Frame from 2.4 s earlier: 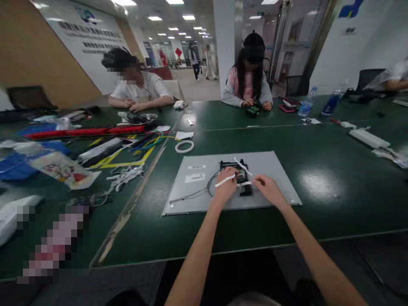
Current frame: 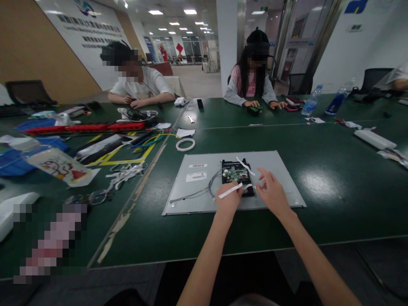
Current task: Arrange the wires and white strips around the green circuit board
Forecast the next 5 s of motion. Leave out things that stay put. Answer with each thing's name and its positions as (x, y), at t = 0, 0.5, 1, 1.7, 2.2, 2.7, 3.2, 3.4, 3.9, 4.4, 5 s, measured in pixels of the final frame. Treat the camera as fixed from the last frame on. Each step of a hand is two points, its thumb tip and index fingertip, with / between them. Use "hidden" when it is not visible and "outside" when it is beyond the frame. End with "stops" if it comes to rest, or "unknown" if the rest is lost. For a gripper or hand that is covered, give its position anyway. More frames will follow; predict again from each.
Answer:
white strip: (231, 190) (232, 191) (232, 191) (249, 172) (237, 163) (204, 175) (201, 182) (201, 182) (204, 184) (203, 184) (205, 188)
right hand: (259, 185)/(256, 171) (250, 190)/(240, 187) (249, 189)/(243, 189) (262, 183)/(257, 179) (241, 174)/(238, 172) (211, 179)/(208, 179) (210, 189)/(209, 191) (210, 190)/(207, 191) (210, 191)/(206, 189) (206, 215)/(203, 192) (212, 223)/(206, 201)

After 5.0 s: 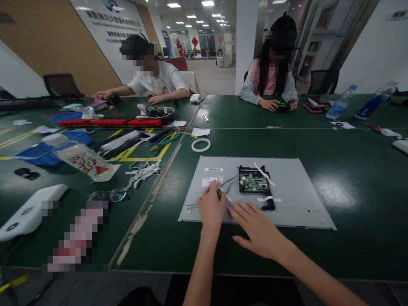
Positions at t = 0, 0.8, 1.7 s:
gray flat panel: (254, 191) (254, 191) (273, 185)
green circuit board in black frame with wires: (254, 182) (254, 182) (271, 176)
white strip: (227, 196) (228, 198) (245, 182)
white strip: (270, 199) (270, 199) (290, 192)
white strip: (265, 174) (265, 174) (284, 170)
left hand: (223, 192)/(220, 182) (221, 191)/(222, 182) (218, 218)/(221, 208)
right hand: (236, 239)/(229, 212) (241, 243)/(232, 216) (260, 211)/(250, 197)

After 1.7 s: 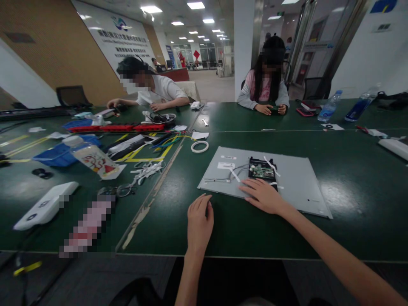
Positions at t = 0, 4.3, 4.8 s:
gray flat panel: (263, 180) (346, 160) (346, 160)
green circuit board in black frame with wires: (262, 173) (356, 156) (338, 148)
white strip: (235, 175) (332, 143) (332, 143)

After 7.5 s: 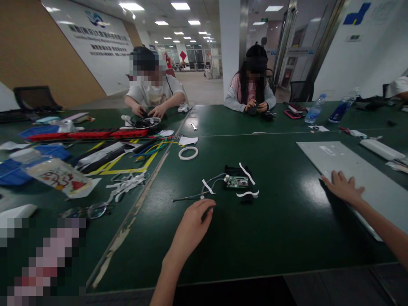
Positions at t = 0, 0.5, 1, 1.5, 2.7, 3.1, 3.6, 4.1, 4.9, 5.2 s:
gray flat panel: (354, 181) (342, 186) (328, 185) (300, 182) (237, 178) (233, 177) stops
green circuit board in black frame with wires: (238, 181) (237, 181) (237, 181) (233, 165) (242, 170) (245, 178) (244, 181) (246, 182) (245, 184) (247, 186)
white strip: (208, 186) (207, 183) (207, 181) (207, 179) (209, 185) (213, 191) (211, 192) stops
white strip: (248, 194) (247, 194) (247, 194) (245, 177) (255, 182) (256, 191) (254, 192) (257, 197) (259, 197) (261, 198)
white strip: (247, 173) (247, 173) (246, 173) (243, 159) (252, 163) (254, 173) (253, 173) (255, 175) stops
left hand: (214, 211)/(220, 204) (233, 192)/(232, 167) (232, 191)/(233, 167) (228, 175)/(229, 159) (238, 180)/(237, 159) (241, 187)/(242, 165) (236, 190)/(238, 164) (237, 193)/(235, 168) (238, 197)/(235, 170) (240, 203)/(235, 172)
right hand: (323, 178)/(330, 175) (306, 182)/(314, 175) (296, 183)/(305, 175) (271, 188)/(281, 176) (243, 231)/(233, 201) (244, 231)/(233, 200) (243, 229)/(233, 201) (258, 237)/(245, 221) (269, 189)/(264, 176) (270, 184)/(266, 171)

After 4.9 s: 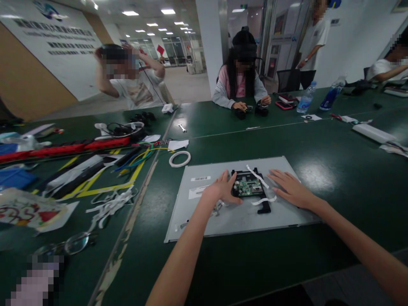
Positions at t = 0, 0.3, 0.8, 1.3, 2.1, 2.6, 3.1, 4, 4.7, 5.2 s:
left hand: (243, 206)/(235, 173) (247, 211)/(235, 176) (242, 208)/(233, 177) (244, 206)/(234, 178) (252, 182)/(250, 171) (252, 182)/(250, 172) (253, 183)/(250, 172) (255, 195)/(258, 193) (266, 211)/(268, 203) (266, 208)/(269, 209)
right hand: (275, 191)/(267, 177) (276, 186)/(269, 171) (257, 183)/(251, 171) (259, 181)/(253, 169) (266, 179)/(258, 176) (264, 198)/(256, 179) (269, 208)/(261, 187) (278, 206)/(272, 205) stops

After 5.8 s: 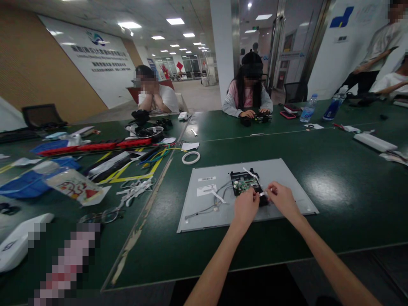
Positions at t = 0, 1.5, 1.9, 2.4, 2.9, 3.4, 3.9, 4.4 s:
left hand: (257, 194)/(255, 197) (224, 199)/(225, 198) (215, 204)/(215, 193) (216, 206)/(220, 195) (217, 202)/(215, 189) (219, 199)/(214, 190) (215, 198)/(214, 190) (214, 198)/(213, 190)
right hand: (266, 190)/(267, 192) (251, 214)/(242, 205) (232, 217)/(222, 205) (226, 224)/(219, 205) (229, 229)/(220, 209) (228, 230)/(220, 212) (228, 231)/(221, 214) (229, 232)/(221, 215)

